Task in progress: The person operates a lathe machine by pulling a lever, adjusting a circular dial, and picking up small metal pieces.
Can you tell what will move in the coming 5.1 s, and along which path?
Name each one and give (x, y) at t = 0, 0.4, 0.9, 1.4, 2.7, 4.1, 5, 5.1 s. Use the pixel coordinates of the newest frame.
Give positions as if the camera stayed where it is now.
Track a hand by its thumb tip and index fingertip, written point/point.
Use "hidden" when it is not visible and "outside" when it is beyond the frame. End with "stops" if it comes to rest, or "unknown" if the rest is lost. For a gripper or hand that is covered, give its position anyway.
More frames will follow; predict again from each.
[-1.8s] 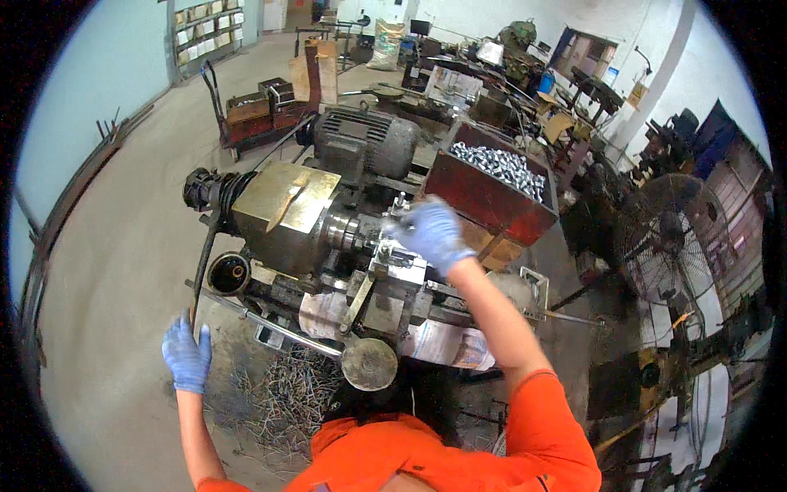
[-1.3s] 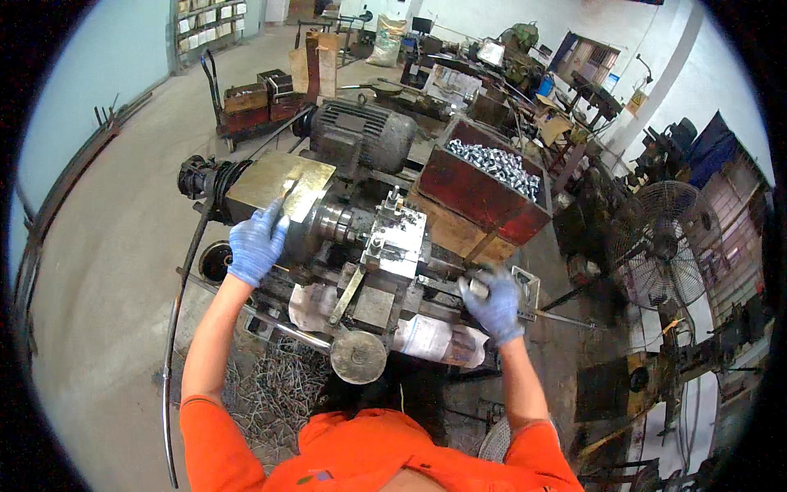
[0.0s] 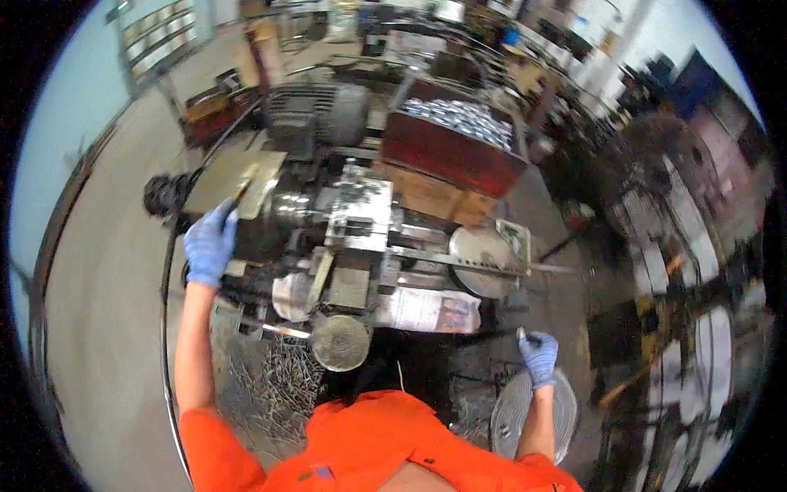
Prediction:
long curved clamp lever: (165, 314) (165, 314) (165, 314) (165, 314) (165, 314) (124, 317) (136, 327) (136, 327)
small metal workpiece: (530, 339) (559, 422) hidden hidden hidden hidden hidden hidden
small metal workpiece: hidden (511, 427) (511, 427) (512, 432) (356, 287) (331, 208) (319, 208) (319, 208)
left hand: (233, 211)/(230, 201) (183, 223)/(178, 213) (195, 238)/(195, 240) (200, 250)/(201, 259) (350, 294)/(346, 294) (123, 348)/(122, 347) (227, 321)/(223, 318) (213, 325)/(209, 321)
right hand: (520, 334)/(528, 337) (548, 417)/(551, 425) (491, 438)/(498, 439) (503, 435)/(511, 441) (346, 328)/(344, 305) (300, 230)/(325, 220) (546, 279)/(556, 270) (552, 282)/(565, 268)

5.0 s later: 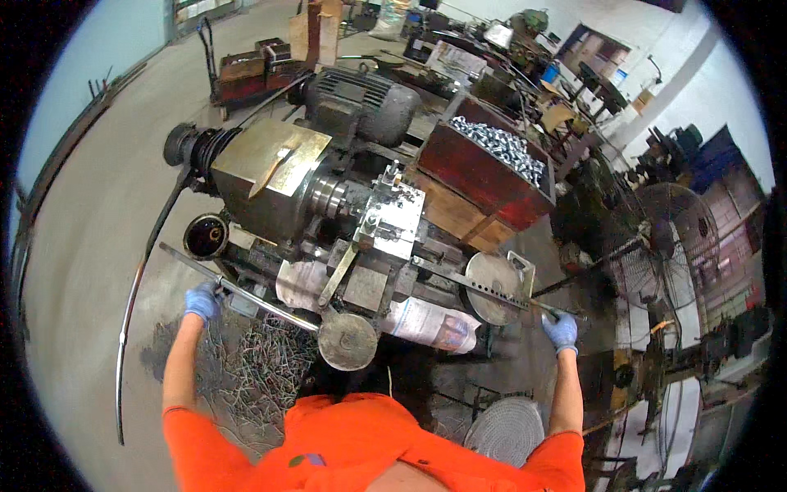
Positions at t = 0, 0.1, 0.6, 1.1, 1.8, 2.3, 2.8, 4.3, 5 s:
steel cross-slide lever with round hub: (252, 298) (252, 298) (248, 294) (244, 293) (244, 291) (245, 293) (239, 287) stops
steel feed lever with crank disc: (556, 311) (557, 314) (554, 347) (529, 380) (529, 379) (527, 380) (525, 384) stops
lathe tool carriage block: (391, 218) (391, 218) (390, 215) (383, 213) (382, 212) (381, 212) (381, 210) (378, 208) (385, 210)
left hand: (221, 291)/(217, 286) (205, 291)/(201, 285) (189, 255)/(191, 267) (196, 248)/(194, 262) (196, 246)/(196, 258) stops
right hand: (544, 318)/(555, 312) (548, 322)/(562, 312) (544, 349)/(557, 347) (544, 433)/(550, 440) (543, 437)/(548, 443) (540, 437)/(545, 445) (537, 443)/(542, 448) (530, 448)/(536, 453) (522, 429)/(529, 433)

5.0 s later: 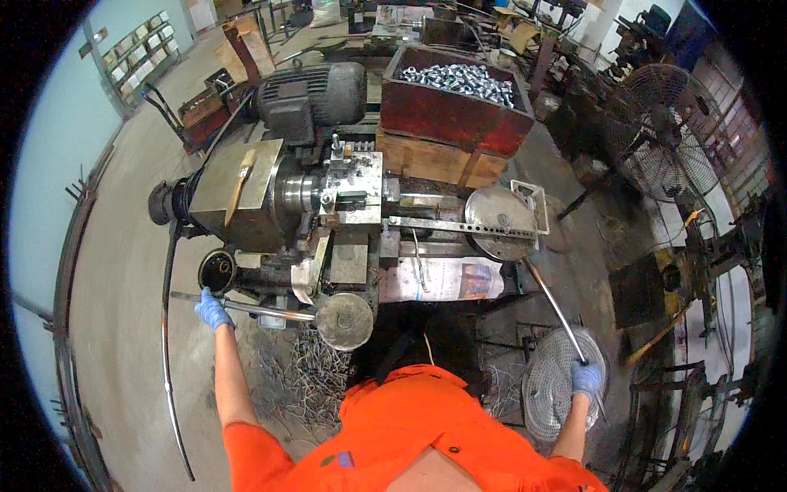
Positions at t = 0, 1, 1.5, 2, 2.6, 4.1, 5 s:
wooden-handled brush: (239, 188) (239, 188) (239, 188) (239, 188) (239, 188) (252, 202) (234, 187)
steel feed lever with crank disc: (562, 320) (579, 230) stops
small metal workpiece: hidden (308, 194) (308, 194) (308, 194) (311, 193) (460, 219) (557, 297)
left hand: (205, 286)/(211, 291) (207, 294)/(215, 298) (247, 312)/(244, 311) (280, 315)/(274, 315) (152, 331)/(149, 329) (253, 216)/(246, 201) (227, 205)/(223, 195)
right hand: (575, 361)/(585, 364) (465, 296)/(463, 291) (484, 365)/(494, 359) (495, 333)/(501, 328) (310, 211)/(326, 194) (452, 230)/(459, 219) (542, 289)/(550, 290)

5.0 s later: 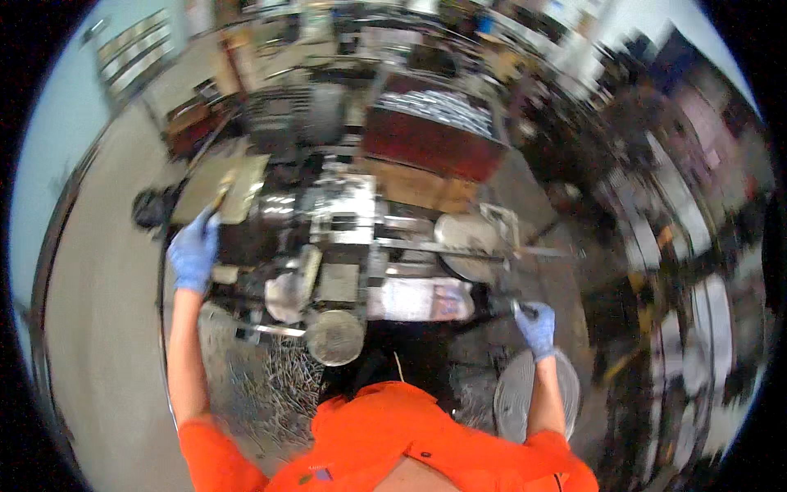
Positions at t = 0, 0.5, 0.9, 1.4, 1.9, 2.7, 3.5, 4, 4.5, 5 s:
long curved clamp lever: (164, 332) (164, 332) (164, 332) (164, 332) (164, 332) (164, 332) (120, 335) (130, 348) stops
steel cross-slide lever with round hub: (261, 327) (261, 327) (261, 327) (261, 327) (261, 327) (261, 327) (261, 327) (261, 327) (261, 327) (238, 326)
steel feed lever with crank disc: (544, 252) (544, 252) (544, 252) (544, 252) (544, 252) (544, 252) (544, 252) (544, 252) (548, 255) (557, 285)
small metal workpiece: (528, 311) (537, 419) hidden hidden hidden hidden hidden hidden hidden hidden
small metal workpiece: hidden (506, 413) (498, 403) (495, 340) (368, 311) (304, 210) (306, 204) (298, 209) stops
left hand: (211, 217)/(207, 208) (225, 298)/(222, 289) (243, 300)/(236, 293) (291, 288)/(294, 279) (362, 301)/(362, 309) (149, 372)/(146, 372) (124, 371)/(122, 367) (234, 335)/(226, 335) (213, 333)/(205, 330) (182, 301)/(191, 318)
right hand: (512, 305)/(520, 306) (532, 406)/(539, 411) (496, 401)/(502, 408) (491, 343)/(492, 348) (360, 333)/(368, 323) (293, 230)/(308, 203) (284, 233)/(303, 216) (409, 227)/(422, 225) (527, 258)/(538, 246) (534, 285)/(546, 280)

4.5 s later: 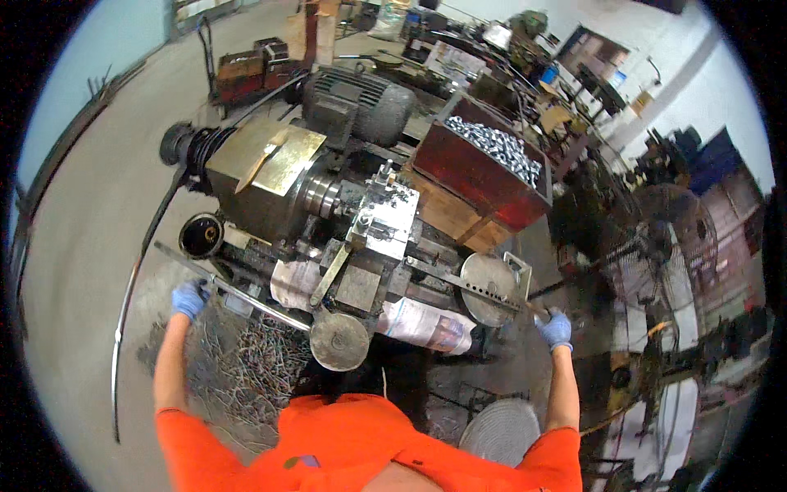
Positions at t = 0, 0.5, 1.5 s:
steel feed lever with crank disc: (553, 321) (551, 351) (527, 376)
left hand: (209, 288)/(201, 282) (189, 246)/(192, 266) (192, 247)/(194, 260)
right hand: (535, 319)/(548, 310) (532, 345)/(543, 343) (533, 422)/(542, 429)

